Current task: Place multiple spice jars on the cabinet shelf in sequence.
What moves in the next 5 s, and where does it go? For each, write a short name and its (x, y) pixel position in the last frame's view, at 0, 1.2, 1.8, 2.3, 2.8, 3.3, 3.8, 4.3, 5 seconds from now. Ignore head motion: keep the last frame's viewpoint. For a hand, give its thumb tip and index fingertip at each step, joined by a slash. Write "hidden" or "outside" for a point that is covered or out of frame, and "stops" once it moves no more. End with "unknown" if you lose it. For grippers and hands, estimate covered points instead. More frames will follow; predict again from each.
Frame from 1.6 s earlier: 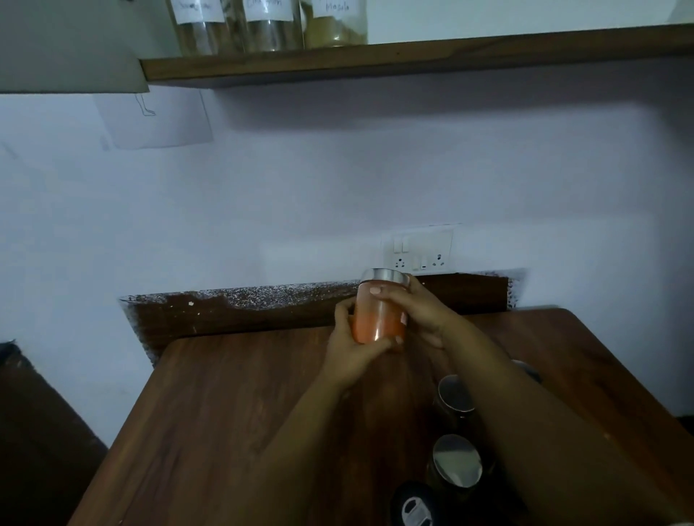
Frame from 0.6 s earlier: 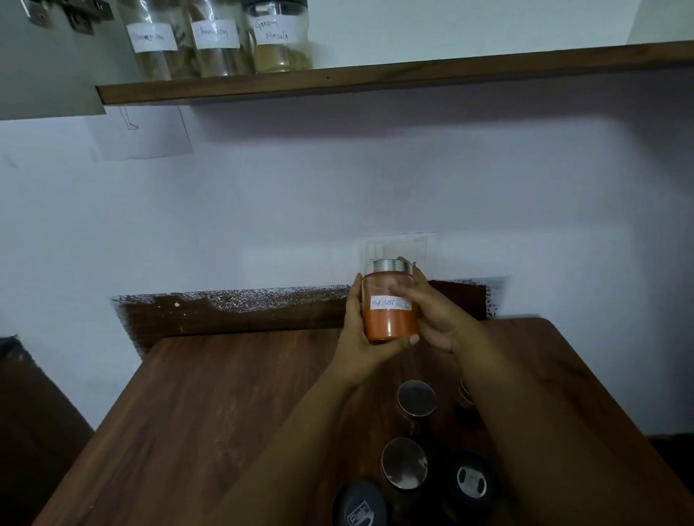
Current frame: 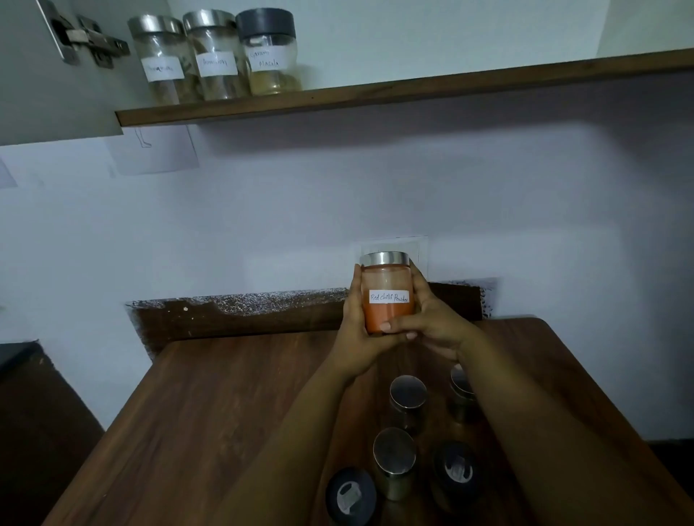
steel-lidded jar of red chilli powder: (387, 293) (355, 31) (335, 52) (332, 53) (330, 53) (330, 53) (327, 52) (328, 59) (328, 59)
left hand: (415, 336)/(360, 263) (384, 75)/outside (368, 130)/(328, 85) (365, 124)/(326, 85) (364, 124)/(326, 84) (363, 127)/(325, 84) (362, 128)/(325, 86) (363, 128)/(326, 90) (365, 284)/(336, 238)
right hand: (382, 332)/(393, 263) outside (341, 9)/(338, 2) (340, 10)/outside (338, 12)/outside (335, 23)/outside (333, 24)/outside (341, 22)/outside (369, 239)/(377, 213)

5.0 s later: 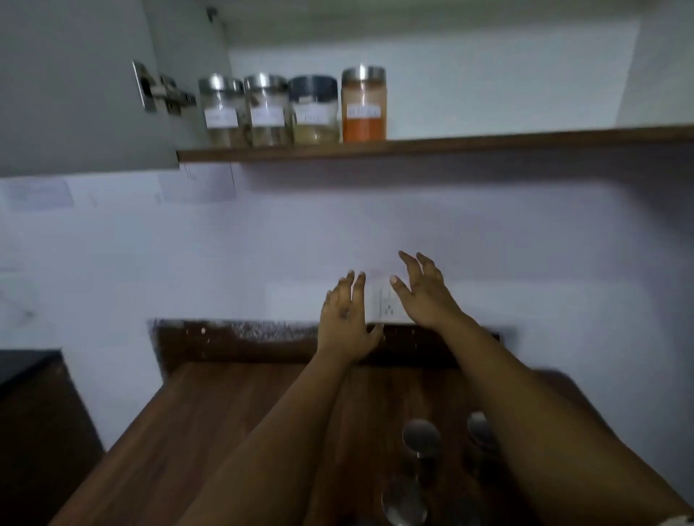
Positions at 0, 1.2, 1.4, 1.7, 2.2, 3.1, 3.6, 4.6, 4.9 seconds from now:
steel-lidded jar of green fennel seeds: (404, 506) (378, 462) (351, 444) (330, 429) (315, 414) (308, 396) (309, 385) (366, 94) (403, 55)
left hand: (384, 320)/(359, 273) outside/(337, 450) (345, 485)/(341, 435) (328, 454)/(328, 426) (306, 445)/(314, 401) (318, 461)/(302, 380) (300, 445)/(291, 360) (363, 167)/(323, 78) (401, 108)/(369, 40)
right hand: (392, 276)/(401, 252) (375, 471)/(383, 418) (347, 412)/(365, 394) (338, 386)/(345, 384) (312, 369)/(317, 366) (311, 367)/(312, 352) (320, 350)/(324, 341) (348, 159)/(416, 11) (392, 109)/outside

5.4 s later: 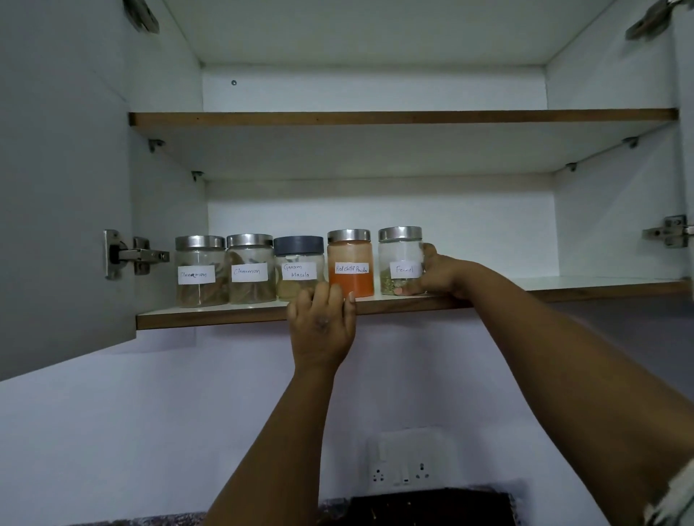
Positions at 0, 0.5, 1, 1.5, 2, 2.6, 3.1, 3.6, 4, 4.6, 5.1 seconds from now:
grey-lidded jar of black pepper: outside outside outside outside outside outside outside outside outside outside (466, 403)
left hand: (344, 295)/(335, 302) (344, 296)/(333, 300) (344, 295)/(333, 301) (343, 332)/(331, 302) outside outside outside outside outside outside (490, 463)/(427, 379)
right hand: (395, 295)/(415, 248) (391, 294)/(408, 260) (390, 290)/(424, 239) (427, 328)/(439, 288) outside outside outside outside outside outside (463, 448)/(490, 351)

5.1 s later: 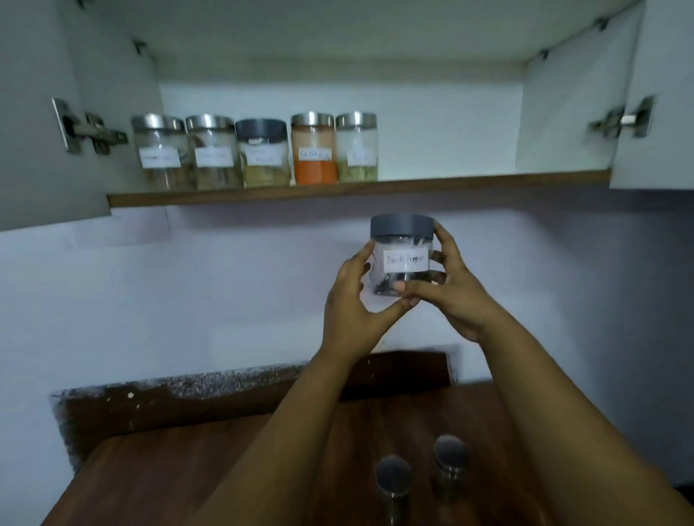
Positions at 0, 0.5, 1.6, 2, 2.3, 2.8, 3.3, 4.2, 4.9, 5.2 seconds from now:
grey-lidded jar of black pepper: (401, 255) (423, 136) (399, 150) stops
grey-lidded jar of coriander powder: outside outside outside outside outside outside outside (422, 502) (394, 455) (392, 434)
left hand: (413, 294)/(373, 240) (423, 168)/(384, 122) (371, 178)/(351, 171) (371, 178)/(350, 178) (369, 182)/(348, 185) (376, 223)/(354, 196) (411, 525)/(378, 488) (401, 509)/(402, 489) (402, 498)/(368, 431) (396, 506)/(364, 406)
right hand: (396, 288)/(428, 222) (422, 165)/(450, 97) (399, 175)/(424, 150) (402, 176)/(439, 132) (421, 163)/(447, 132) (456, 273)/(471, 251) outside/(455, 488) (420, 467)/(429, 466) (390, 455)/(400, 428) (380, 484)/(397, 410)

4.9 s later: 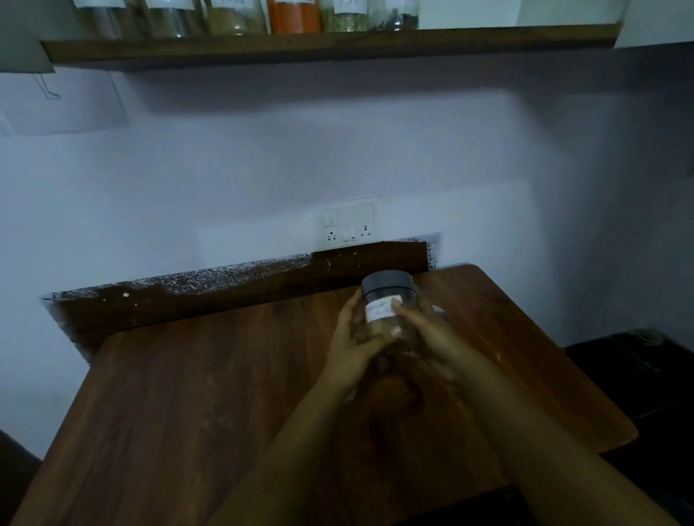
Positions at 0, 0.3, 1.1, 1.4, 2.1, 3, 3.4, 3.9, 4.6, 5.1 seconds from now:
grey-lidded jar of coriander powder: (390, 309) (389, 292) (393, 214) (438, 54) outside outside stops
steel-lidded jar of black pepper: (382, 345) (382, 345) (382, 345) (382, 345) (382, 345) (382, 345) (382, 345) (382, 345) (382, 345) (368, 326)
left hand: (401, 333)/(368, 292) (395, 339)/(364, 270) (399, 257)/(369, 197) (439, 105)/(406, 26) (411, 34)/(381, 37) (410, 33)/(382, 41) (408, 48)/(383, 36) (402, 286)/(366, 262) (364, 356)/(330, 344) (356, 334)/(325, 319)
right hand: (388, 306)/(395, 289) (382, 325)/(393, 273) (388, 244)/(416, 187) (428, 95)/(473, 8) (458, 16)/outside (445, 11)/outside (465, 45)/(499, 1) (439, 243)/(446, 221) (382, 352)/(380, 312) (358, 327)/(361, 302)

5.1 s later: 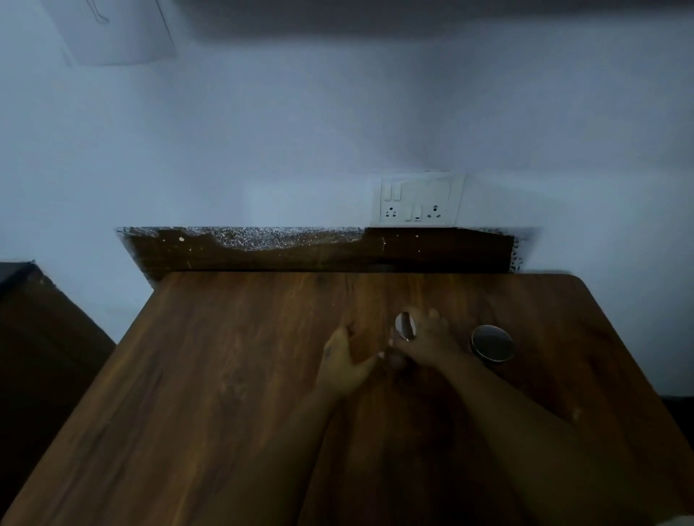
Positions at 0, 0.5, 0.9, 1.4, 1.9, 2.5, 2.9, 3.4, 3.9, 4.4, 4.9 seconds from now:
steel-lidded jar of black pepper: (403, 338) (356, 285) (361, 251) (335, 213) (363, 175) outside outside outside outside stops
left hand: (383, 351)/(353, 320) (375, 303)/(360, 294) (365, 261)/(378, 261) (383, 260)/(357, 188) (395, 230)/(348, 149) outside outside outside outside outside outside
right hand: (389, 339)/(403, 307) (380, 251)/(401, 256) (400, 214)/(421, 221) (359, 224)/(390, 188) (382, 208)/(424, 147) outside outside outside outside outside outside

